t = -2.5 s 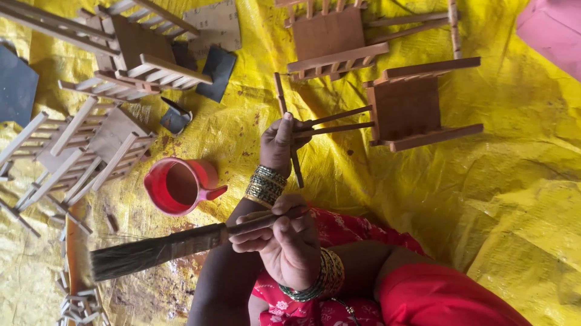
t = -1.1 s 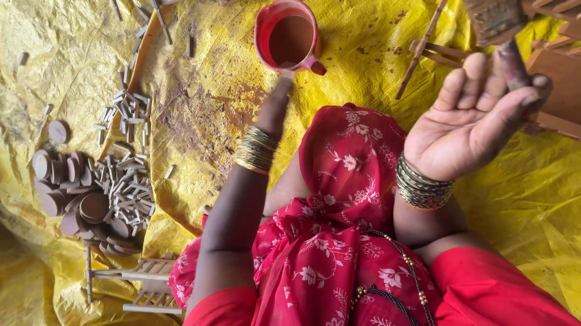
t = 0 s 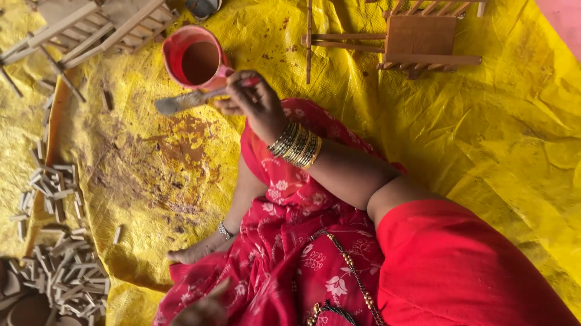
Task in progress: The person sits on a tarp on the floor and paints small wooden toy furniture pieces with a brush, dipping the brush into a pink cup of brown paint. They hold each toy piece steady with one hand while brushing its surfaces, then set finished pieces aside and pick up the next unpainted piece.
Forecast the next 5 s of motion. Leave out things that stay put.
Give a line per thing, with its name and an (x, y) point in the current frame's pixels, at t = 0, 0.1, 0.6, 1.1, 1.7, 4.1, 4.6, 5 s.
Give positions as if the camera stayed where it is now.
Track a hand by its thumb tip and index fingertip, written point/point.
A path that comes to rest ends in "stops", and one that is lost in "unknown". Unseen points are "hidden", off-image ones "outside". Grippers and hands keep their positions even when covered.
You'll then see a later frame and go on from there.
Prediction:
paintbrush with red-tipped handle: (202, 97) (210, 87) (450, 51) (514, 60) outside (185, 70) (184, 102) (183, 88)
left hand: (179, 273)/(185, 258) (167, 286)/(174, 271) (134, 299)/(146, 290) (110, 296)/(123, 283) (114, 297)/(127, 286) outside outside outside
right hand: (235, 88)/(231, 81) (247, 77)/(242, 72) (499, 55)/(497, 51) (580, 69)/(575, 70) outside (202, 38)/(189, 44) (182, 69)/(188, 73) (196, 61)/(196, 57)

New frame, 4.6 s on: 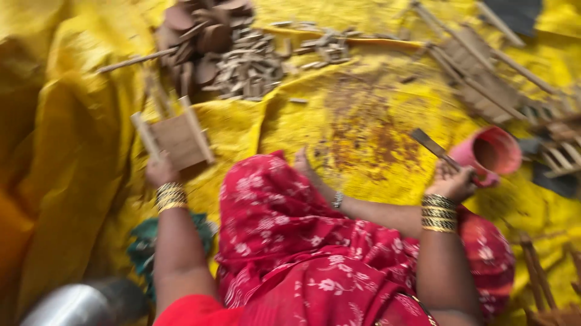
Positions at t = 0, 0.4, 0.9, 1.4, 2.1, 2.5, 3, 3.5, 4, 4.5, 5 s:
paintbrush with red-tipped handle: (440, 153) (454, 151) (451, 153) (426, 152) (440, 135) (443, 140) (445, 142) (445, 141) (421, 142) (404, 142) (451, 136)
pale wooden toy cart: (178, 139) (177, 85) (359, 134) (362, 149) (361, 143) (357, 142) (362, 140) (368, 129) (363, 132) (362, 144) (362, 132)
left hand: (163, 139)/(159, 145) (167, 111)/(155, 100) (346, 133)/(342, 130) (353, 140)/(344, 138) (340, 134)/(342, 117) (343, 119)/(326, 120) (349, 122)/(351, 117) (356, 134)/(357, 123) (357, 137)/(342, 115) (353, 129)/(345, 121) (335, 121)/(341, 124)
right hand: (482, 153)/(471, 155) (494, 164)/(486, 160) (492, 165)/(484, 162) (468, 149)/(456, 153) (479, 134)/(475, 135) (481, 148)/(476, 147) (483, 148)/(478, 147) (484, 146)/(479, 145) (448, 141)/(454, 143) (427, 142)/(433, 142) (479, 151)/(484, 152)

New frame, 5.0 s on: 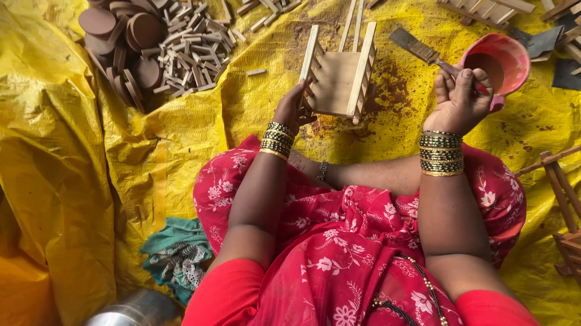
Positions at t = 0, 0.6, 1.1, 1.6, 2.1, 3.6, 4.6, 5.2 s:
paintbrush with red-tipped handle: (434, 59) (432, 59) (405, 61) (366, 88) (363, 94) (375, 85) (420, 69) (432, 67)
pale wooden toy cart: (336, 81) (333, 67) (339, 90) (338, 94) (337, 97) (329, 95) (338, 85) (321, 81)
left hand: (301, 80)/(312, 79) (320, 86)/(318, 83) (332, 75)/(327, 68) (335, 85)/(331, 70) (315, 74)/(317, 74) (310, 80)/(312, 84) (332, 100)/(328, 90) (318, 92)/(290, 70)
right hand: (471, 69)/(478, 67) (468, 66)/(474, 63) (440, 53)/(446, 50) (380, 72)/(384, 66) (381, 90)/(384, 87) (406, 81)/(409, 81) (454, 76)/(458, 74) (465, 75)/(470, 71)

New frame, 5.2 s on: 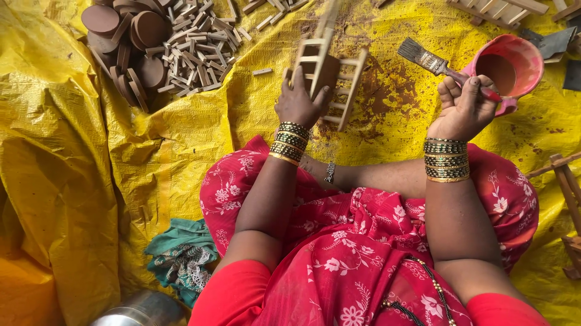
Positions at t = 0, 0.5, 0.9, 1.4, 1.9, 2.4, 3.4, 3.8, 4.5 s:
paintbrush with red-tipped handle: (443, 69) (448, 67) (541, 77) (518, 64) (513, 66) (510, 66) (518, 64) (502, 63) (521, 72)
pale wooden toy cart: (329, 81) (322, 81) (331, 83) (330, 92) (328, 98) (334, 93) (351, 91) (353, 90) (355, 87)
left hand: (325, 92)/(297, 69) (310, 97)/(302, 90) (324, 88)/(307, 61) (325, 98)/(313, 86) (323, 113)/(312, 99) (332, 107)/(324, 98) (343, 83)/(337, 77) (339, 73)/(333, 80) (331, 70)/(328, 76)
right hand: (477, 77)/(483, 74) (483, 76)/(488, 73) (568, 72)/(579, 68) (515, 58)/(524, 56) (510, 60)/(518, 58) (513, 55)/(520, 51) (522, 54)/(525, 54) (498, 58)/(504, 55) (520, 54)/(526, 55)

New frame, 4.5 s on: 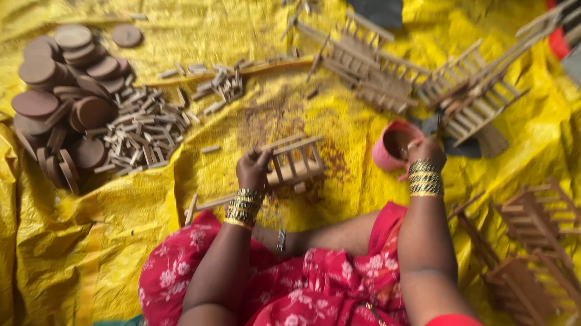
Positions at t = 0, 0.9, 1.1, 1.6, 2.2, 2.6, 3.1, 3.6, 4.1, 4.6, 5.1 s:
paintbrush with red-tipped handle: (410, 148) (423, 151) (435, 151) (449, 158) (456, 161) (457, 158) (452, 166) (462, 170) (460, 156) (472, 133) (422, 125)
right hand: (406, 135)/(410, 136) (439, 145)/(440, 145) (456, 150)/(456, 150) (470, 153)/(468, 155) (478, 159)/(477, 161) (476, 160)/(480, 158) (464, 172)/(465, 165) (474, 176)/(474, 168) (484, 155)/(486, 156) (505, 142)/(496, 141) (451, 125)/(441, 127)

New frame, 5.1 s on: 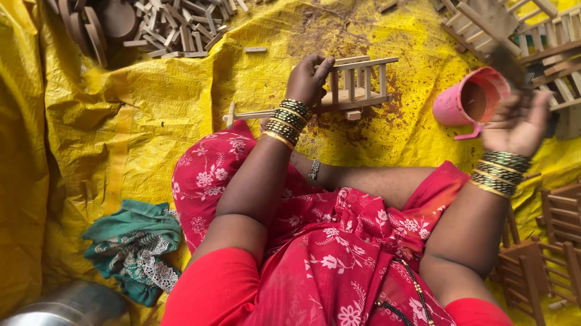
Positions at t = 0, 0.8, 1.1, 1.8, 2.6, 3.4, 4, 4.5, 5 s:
paintbrush with red-tipped handle: (516, 80) (398, 82) (400, 96) (395, 86) (385, 107) (382, 117) (374, 108) (370, 123) (375, 128)
left hand: (333, 59)/(331, 68) (329, 56)/(322, 73) (329, 56)/(321, 72) (334, 67)/(322, 79) (340, 72)/(329, 80) (342, 70)/(330, 79) (349, 71)/(338, 79) (353, 74)/(337, 85) (353, 75)/(336, 86)
right hand: (554, 89)/(538, 88) (417, 82)/(418, 81) (418, 90)/(419, 89) (406, 86)/(407, 87) (384, 118)/(386, 111) (382, 131)/(377, 123) (383, 136)/(373, 128) (381, 146)/(367, 142) (383, 146)/(375, 142)

